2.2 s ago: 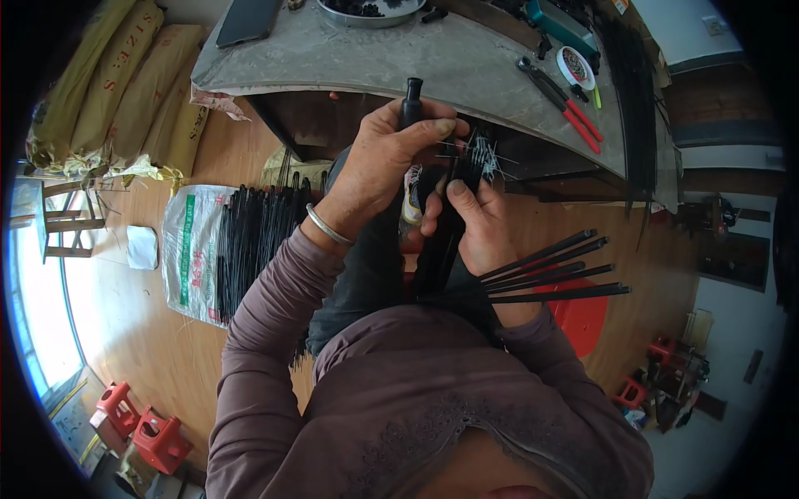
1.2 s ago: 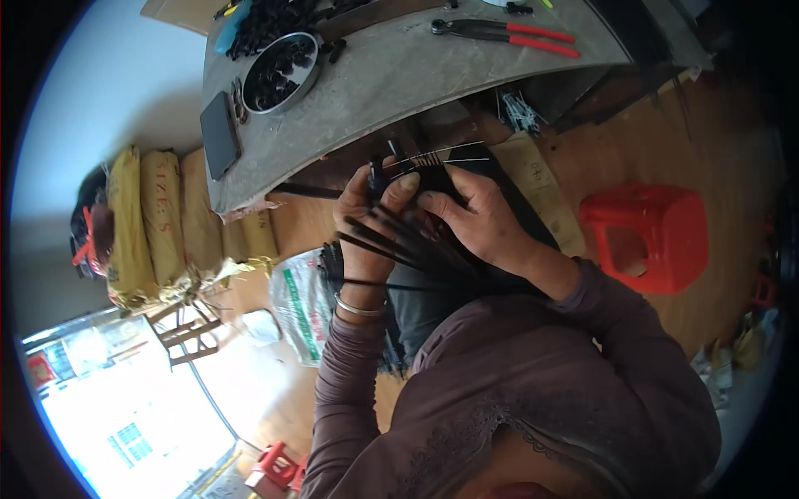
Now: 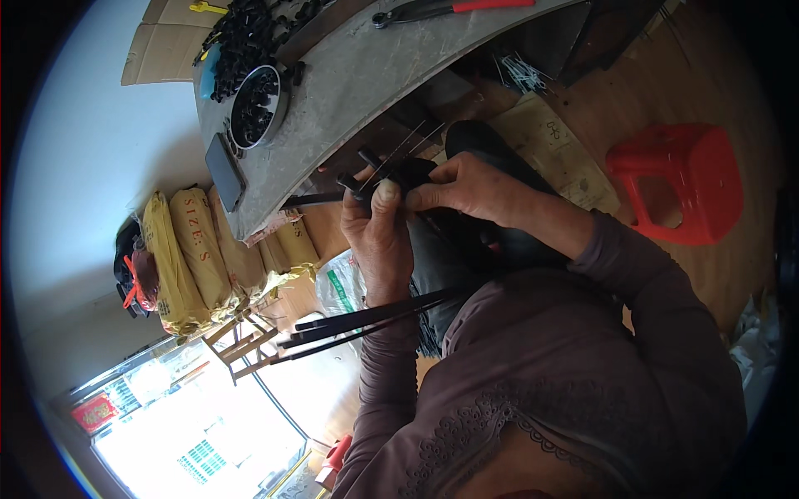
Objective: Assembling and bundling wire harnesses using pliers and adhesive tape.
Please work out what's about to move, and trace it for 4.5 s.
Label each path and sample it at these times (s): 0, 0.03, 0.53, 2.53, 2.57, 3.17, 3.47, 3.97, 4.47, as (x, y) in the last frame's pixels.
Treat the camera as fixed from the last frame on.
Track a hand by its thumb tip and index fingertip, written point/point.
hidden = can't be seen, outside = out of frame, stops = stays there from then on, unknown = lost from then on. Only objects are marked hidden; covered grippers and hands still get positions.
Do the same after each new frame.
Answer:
black plastic top cap: (356, 190) (356, 189) (362, 192) (353, 129) (353, 129) (354, 136) (355, 137) (360, 139) (361, 141)
left hand: (381, 182)/(376, 163) (381, 182)/(376, 163) (390, 183)/(380, 173) (362, 124)/(371, 108) (363, 124)/(373, 108) (352, 140)/(374, 117) (346, 140)/(372, 113) (343, 136)/(368, 118) (395, 171)/(384, 151)
right hand: (407, 203)/(420, 209) (407, 204)/(420, 208) (407, 204)/(404, 187) (397, 182)/(401, 173) (398, 182)/(401, 173) (395, 179)/(401, 172) (399, 177)/(402, 173) (394, 186)/(393, 182) (397, 191)/(394, 188)

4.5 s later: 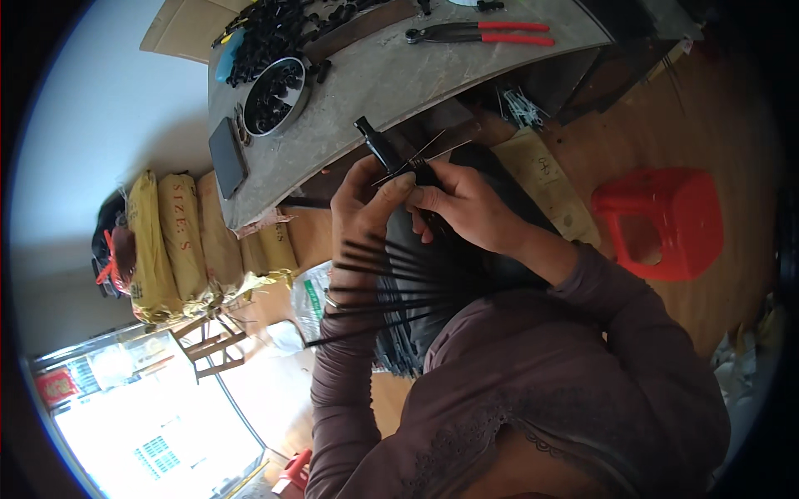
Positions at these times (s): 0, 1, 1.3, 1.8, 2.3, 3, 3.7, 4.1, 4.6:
bundle of black umbrella ribs: (437, 218) (447, 228) (462, 224) (410, 204) (436, 217) (424, 218) (426, 222) (428, 228) (420, 233)
black plastic top cap: (380, 146) (393, 142) (403, 126) (387, 121) (404, 128) (384, 132) (382, 139) (383, 142) (373, 152)
left hand: (409, 179)/(397, 160) (416, 190)/(415, 152) (407, 291)/(413, 196) (413, 164)/(398, 141) (430, 181)/(410, 153) (409, 179)/(391, 153) (413, 180)/(392, 159) (409, 181)/(394, 159) (396, 185)/(396, 169)
right hand: (409, 198)/(403, 196) (421, 198)/(406, 187) (421, 183)/(415, 178) (414, 179)/(413, 149) (438, 189)/(437, 187) (423, 200)/(433, 199) (417, 212)/(432, 201) (419, 208)/(432, 205) (410, 214)/(429, 208)

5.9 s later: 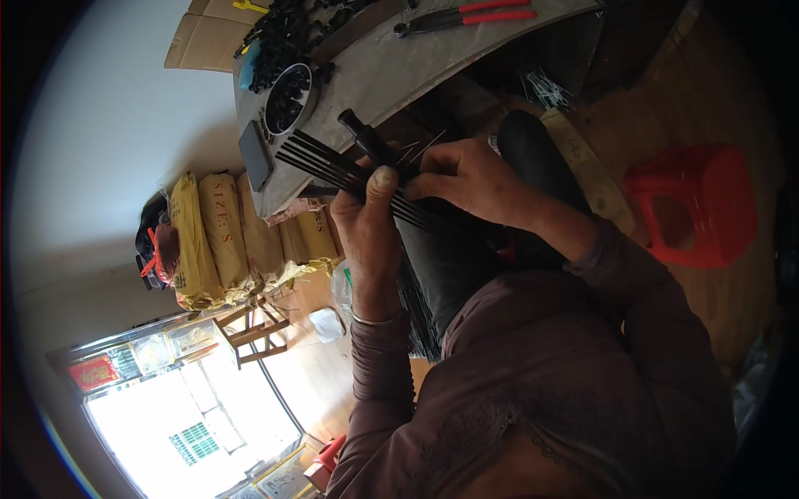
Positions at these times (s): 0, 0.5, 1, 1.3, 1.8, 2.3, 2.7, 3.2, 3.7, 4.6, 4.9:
bundle of black umbrella ribs: (412, 205) (416, 210) (417, 207) (418, 205) (421, 204) (418, 206) (417, 196) (423, 191) (424, 194) (407, 195) (401, 191)
black plastic top cap: (366, 136) (369, 144) (369, 138) (370, 137) (378, 133) (370, 138) (366, 126) (368, 122) (373, 121) (361, 140) (350, 134)
red-handled pliers: (459, 16) (459, 16) (459, 16) (459, 16) (459, 16) (459, 16) (459, 16) (459, 16) (459, 16) (462, 22) (481, 45)
left hand: (384, 171)/(383, 151) (387, 177)/(390, 153) (378, 173)/(384, 147) (374, 166)/(393, 145) (382, 159)/(411, 141) (369, 161)/(415, 142) (368, 147)/(402, 140) (372, 144)/(406, 137) (375, 147)/(409, 136) (365, 163)/(405, 150) (353, 156)/(394, 151)
right hand: (414, 190)/(425, 188) (415, 192)/(431, 195) (409, 193)/(436, 186) (407, 191)/(409, 163) (414, 184)/(412, 164) (410, 188)/(406, 156) (410, 166)/(412, 131) (413, 146)/(419, 147) (426, 134)/(425, 128) (455, 30)/(464, 16) (466, 60)/(477, 72)

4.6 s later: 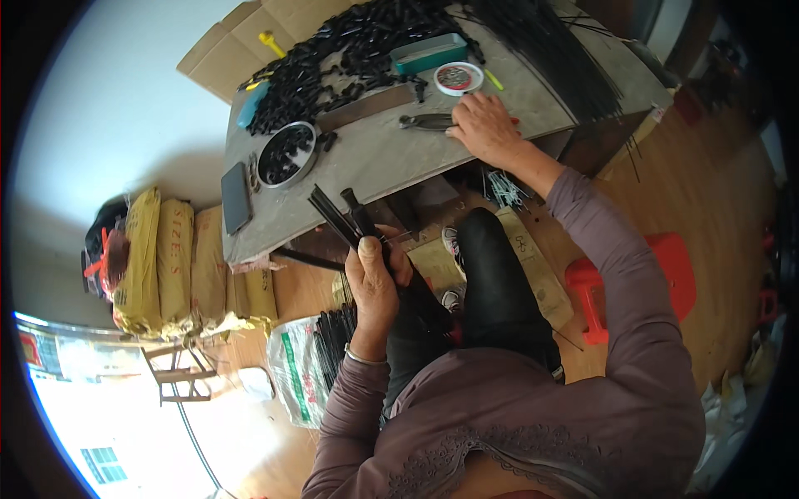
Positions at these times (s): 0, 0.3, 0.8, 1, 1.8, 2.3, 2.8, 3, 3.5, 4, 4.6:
bundle of black umbrella ribs: (391, 272) (384, 267) (395, 273) (400, 271) (407, 260) (410, 272) (403, 266) (405, 265) (413, 265) (409, 269) (402, 271)
black plastic top cap: (360, 215) (349, 206) (370, 204) (378, 202) (380, 192) (377, 203) (372, 197) (375, 197) (390, 193) (393, 199) (382, 204)
red-handled pliers: (457, 122) (477, 153) (464, 280) (476, 274) (440, 287) (435, 199) (473, 239) (474, 235) (479, 245) (488, 277) (485, 263)
left hand: (362, 237)/(393, 232) (350, 227)/(382, 230) (369, 229)/(401, 231) (375, 227)/(408, 226) (385, 215)/(399, 218) (376, 226)/(402, 226) (372, 220)/(398, 224) (374, 219)/(399, 224) (389, 218)/(411, 221) (380, 225)/(416, 232) (370, 229)/(409, 233)
right hand: (450, 129)/(461, 118) (464, 164)/(468, 175) (466, 286)/(465, 282) (476, 281)/(475, 275) (435, 301)/(436, 293) (414, 238)/(427, 212) (476, 251)/(477, 235) (482, 249)/(470, 235) (494, 253)/(485, 234) (502, 276)/(502, 286) (501, 291)/(498, 269)

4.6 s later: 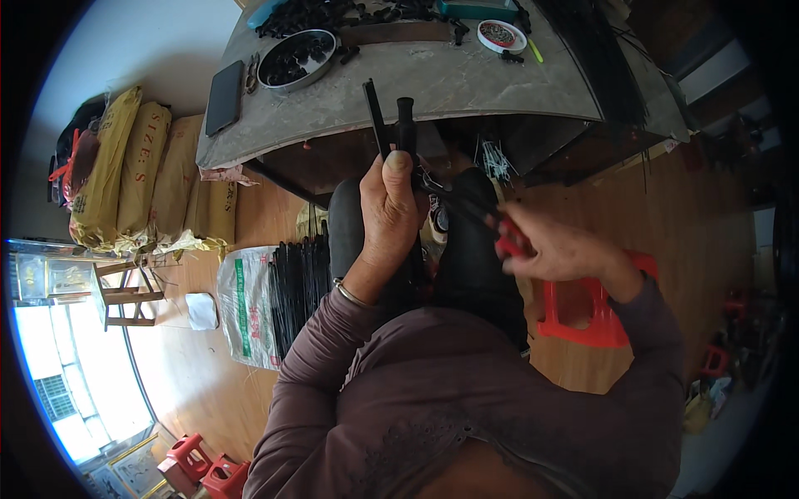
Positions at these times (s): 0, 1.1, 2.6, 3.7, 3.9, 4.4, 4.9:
black plastic top cap: (406, 127) (407, 133) (426, 127) (397, 126) (393, 125) (400, 125) (401, 123)
red-handled pliers: (492, 222) (483, 250) (523, 165) (502, 178) (498, 190) (499, 179) (483, 211)
left hand: (389, 148)/(422, 168) (389, 150)/(426, 174) (415, 143)/(431, 173) (406, 143)/(418, 168) (406, 143)/(417, 164) (409, 144)/(422, 166) (424, 142)/(415, 161)
right hand: (502, 255)/(502, 231) (487, 263)/(484, 285) (551, 170)/(545, 158) (512, 202)/(510, 180) (510, 220)/(505, 193) (509, 199)/(500, 173) (485, 226)/(487, 204)

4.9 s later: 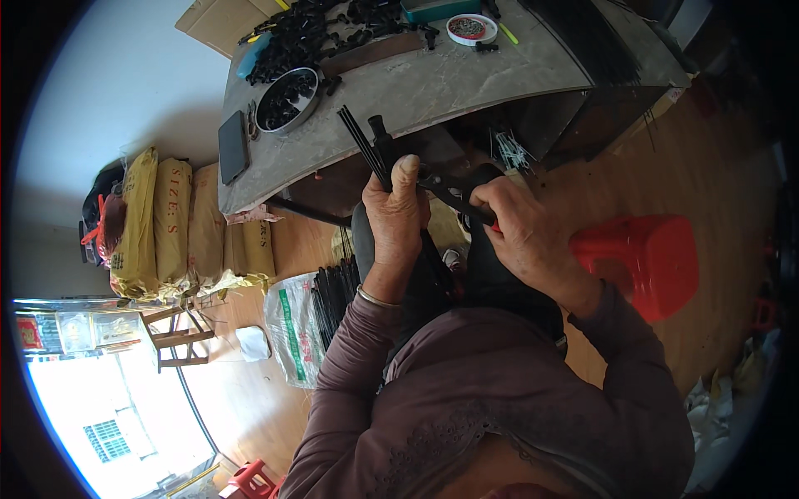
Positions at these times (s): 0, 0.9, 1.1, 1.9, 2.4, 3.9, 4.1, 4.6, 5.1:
bundle of black umbrella ribs: (412, 218) (407, 225) (402, 227) (402, 227) (395, 226) (389, 201) (395, 197) (403, 184) (402, 192)
red-handled pliers: (482, 206) (488, 225) (488, 227) (494, 205) (489, 219) (477, 193) (483, 57) (463, 25) (462, 19)
left hand: (407, 154)/(408, 173) (377, 165)/(416, 178) (366, 172)/(412, 181) (381, 168)/(412, 179) (369, 170)/(408, 181) (362, 145)/(410, 165) (368, 142)/(410, 155) (381, 135)/(419, 149) (380, 141)/(418, 153)
right hand: (489, 220)/(482, 199) (508, 279)/(492, 260) (511, 249)/(502, 242) (509, 224)/(498, 203) (498, 260)/(491, 239) (467, 203)/(478, 200) (491, 61)/(487, 49) (465, 31)/(473, 25) (465, 24)/(475, 22)

